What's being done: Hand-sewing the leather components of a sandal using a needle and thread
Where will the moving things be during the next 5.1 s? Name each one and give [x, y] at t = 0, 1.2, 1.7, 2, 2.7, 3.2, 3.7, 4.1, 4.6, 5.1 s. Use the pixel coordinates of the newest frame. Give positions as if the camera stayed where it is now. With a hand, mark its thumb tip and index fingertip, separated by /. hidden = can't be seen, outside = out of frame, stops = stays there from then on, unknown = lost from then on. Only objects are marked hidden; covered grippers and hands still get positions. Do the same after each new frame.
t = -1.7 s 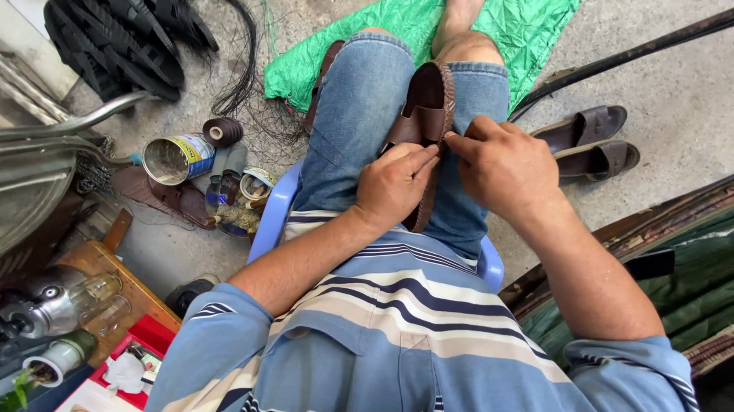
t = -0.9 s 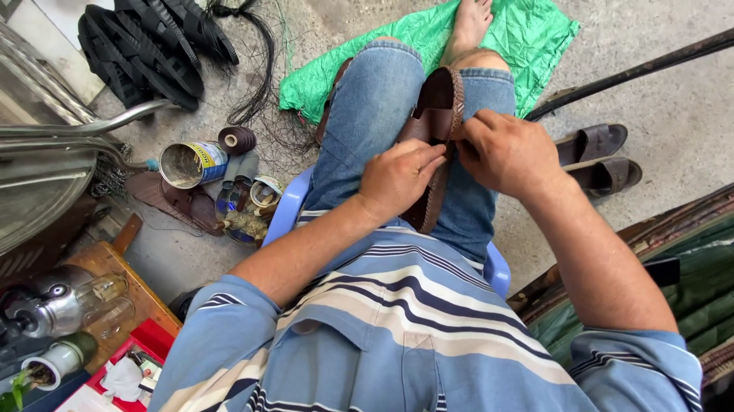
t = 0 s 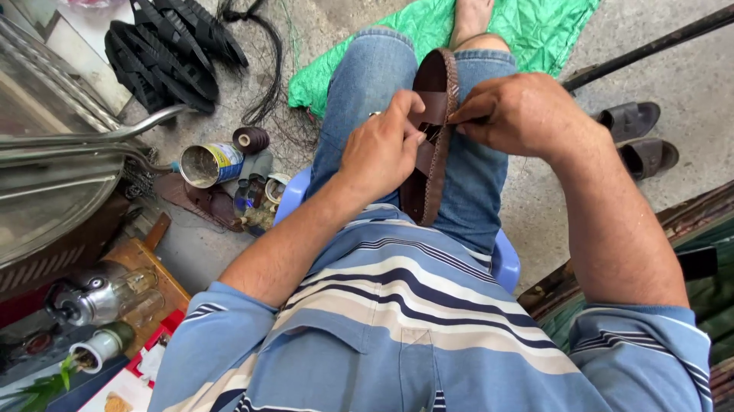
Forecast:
brass-handled sewing awl: [461, 124] [522, 151] [502, 132] [496, 131] [478, 145] outside [494, 137] [491, 137] [488, 142] [463, 129]
dark sewing thread: hidden [473, 134] [458, 122] [459, 117] [438, 143] [416, 136] [411, 150] [453, 125] [448, 138] hidden
left hand: [418, 138]/[418, 111] [423, 116]/[446, 93] [439, 129]/[440, 99] [451, 108]/[441, 94] [412, 145]/[421, 99] [396, 137]/[399, 140] [391, 170]/[390, 171] [400, 157]/[396, 125] [413, 154]/[421, 138] [383, 106]/[392, 89]
right hand: [463, 128]/[455, 120] [496, 168]/[492, 118] [471, 129]/[476, 121] [470, 128]/[470, 123] [449, 148]/[440, 139] [649, 57]/[656, 63] [463, 129]/[466, 125] [460, 128]/[460, 125] [452, 133]/[453, 126] [486, 148]/[462, 123]

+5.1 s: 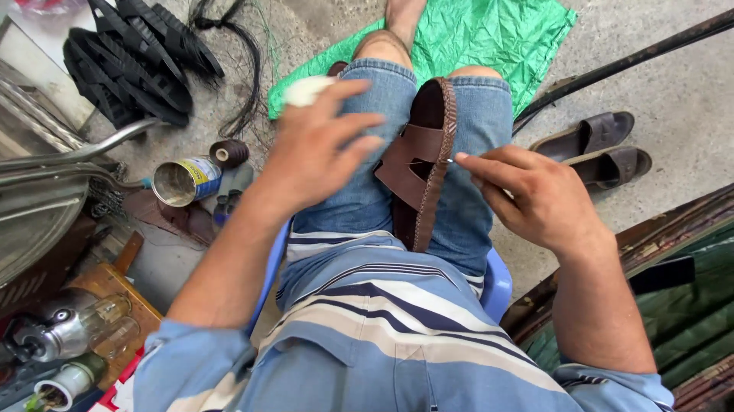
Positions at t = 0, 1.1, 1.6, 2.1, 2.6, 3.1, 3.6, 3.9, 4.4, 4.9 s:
brass-handled sewing awl: [459, 162] [451, 163] [459, 157] [456, 157] [481, 164] [509, 172] [470, 176] [475, 171] [485, 162] [492, 171]
dark sewing thread: hidden hidden hidden hidden hidden [476, 170] [444, 177] [438, 188] [462, 152] [445, 163]
left hand: [376, 141]/[384, 122] [418, 159]/[426, 121] [412, 207]/[421, 206] [414, 178]/[407, 157] [418, 181]/[438, 161] [454, 178]/[457, 166] [432, 186]/[432, 180] [420, 194]/[424, 188] [410, 218]/[418, 225] [411, 178]/[415, 161]
right hand: [482, 181]/[458, 157] [463, 174]/[457, 158] [464, 161]/[450, 154] [470, 160]/[451, 155] [463, 175]/[448, 154] [518, 179]/[489, 136] [453, 182]/[461, 173] [483, 189]/[478, 172] [463, 158]/[463, 147] [454, 160]/[455, 157]

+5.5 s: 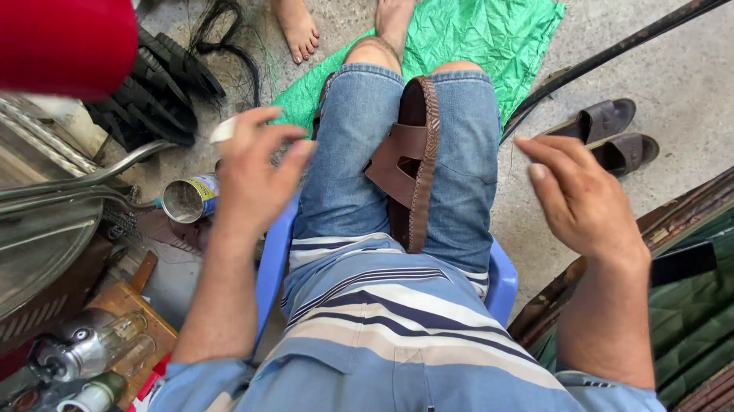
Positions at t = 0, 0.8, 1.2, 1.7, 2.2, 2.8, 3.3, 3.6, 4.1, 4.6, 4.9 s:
brown leather sandal: [411, 164] [418, 157] [421, 155] [420, 152] [417, 159] [422, 163] stops
brass-handled sewing awl: hidden hidden hidden hidden [450, 152] [450, 154] [452, 135] [451, 138] [452, 147] [442, 134] [440, 137]
left hand: [308, 146]/[303, 138] [419, 169]/[431, 102] [425, 167]/[437, 100] [430, 168]/[441, 101] [398, 182]/[392, 133] [425, 184]/[431, 175] [413, 166]/[398, 142] [419, 167]/[406, 148] [413, 173]/[418, 155] [403, 169]/[402, 149] [410, 165]/[401, 141]
right hand: [535, 168]/[520, 141] [460, 166]/[443, 152] [463, 169]/[444, 150] [455, 156]/[447, 147] [455, 160]/[457, 144] [455, 159]/[461, 150] [454, 146]/[447, 139] [451, 144]/[453, 132] [449, 156]/[443, 141] [442, 143]/[441, 134] [450, 145]/[442, 137]

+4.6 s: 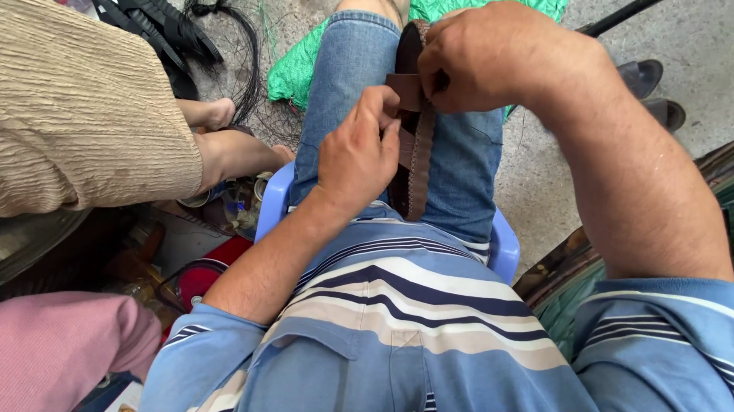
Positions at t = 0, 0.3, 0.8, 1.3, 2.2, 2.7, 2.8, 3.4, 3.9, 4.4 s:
brass-handled sewing awl: [437, 87] [435, 91] [440, 92] [446, 102] [456, 120] [634, 80] [491, 127] [489, 103] [477, 112] hidden
dark sewing thread: hidden hidden hidden [450, 99] [421, 127] [395, 123] [439, 130] [463, 65] [459, 72] [459, 111]
left hand: [395, 126]/[393, 104] [404, 123]/[393, 96] [407, 120]/[404, 108] [401, 120]/[435, 79] [406, 139]/[408, 136] [385, 141]/[384, 117] [376, 135]/[372, 125] [372, 135]/[379, 100] [390, 144]/[397, 125] [323, 84]/[327, 75]
right hand: [436, 97]/[437, 87] [445, 99]/[438, 91] [441, 101]/[442, 93] [519, 121]/[481, 84] [439, 128]/[453, 118] [641, 36]/[638, 9] [463, 122]/[467, 84] [456, 102]/[454, 96] [437, 108]/[440, 103] [514, 115]/[494, 88]

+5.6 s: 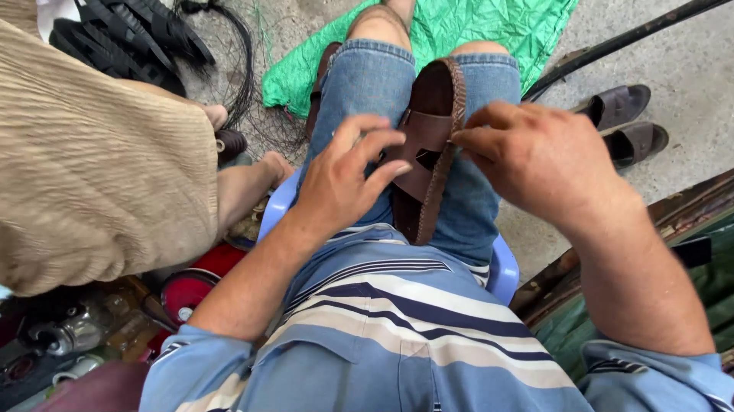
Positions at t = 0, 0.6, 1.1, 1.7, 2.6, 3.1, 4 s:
brass-handled sewing awl: [456, 143] hidden hidden [458, 126] hidden hidden hidden
left hand: [404, 166]/[399, 140] [379, 188]/[379, 181] [421, 178]/[428, 170] [415, 163]/[403, 138] [411, 168]/[436, 120] [450, 156]/[454, 146] [420, 182]/[427, 167]
right hand: [458, 152]/[452, 130] [466, 140]/[461, 141] [464, 145]/[449, 135] [464, 140]/[451, 140] [458, 156]/[438, 136] [517, 165]/[482, 122] [661, 111]/[679, 90]

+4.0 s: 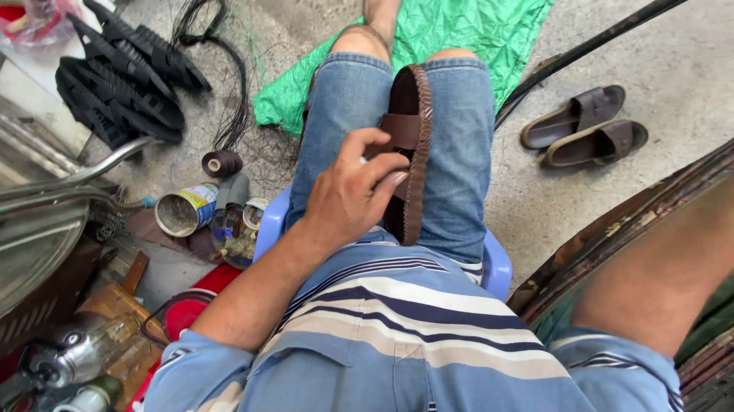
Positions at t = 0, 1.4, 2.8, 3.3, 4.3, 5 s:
brown leather sandal: [408, 153] [407, 154] [414, 146] [412, 139] [404, 157] [406, 156]
brass-handled sewing awl: hidden [473, 154] hidden [433, 128] [437, 138] [433, 117]
left hand: [399, 175]/[405, 161] [386, 171]/[399, 153] [418, 160]/[427, 92] [421, 159]/[430, 92] [386, 213]/[390, 204] [398, 157]/[381, 144]
right hand: [609, 93]/[624, 73] [439, 144]/[433, 137] [462, 155]/[437, 128] [446, 141]/[437, 129] [440, 143]/[439, 131] [439, 134]/[425, 127]

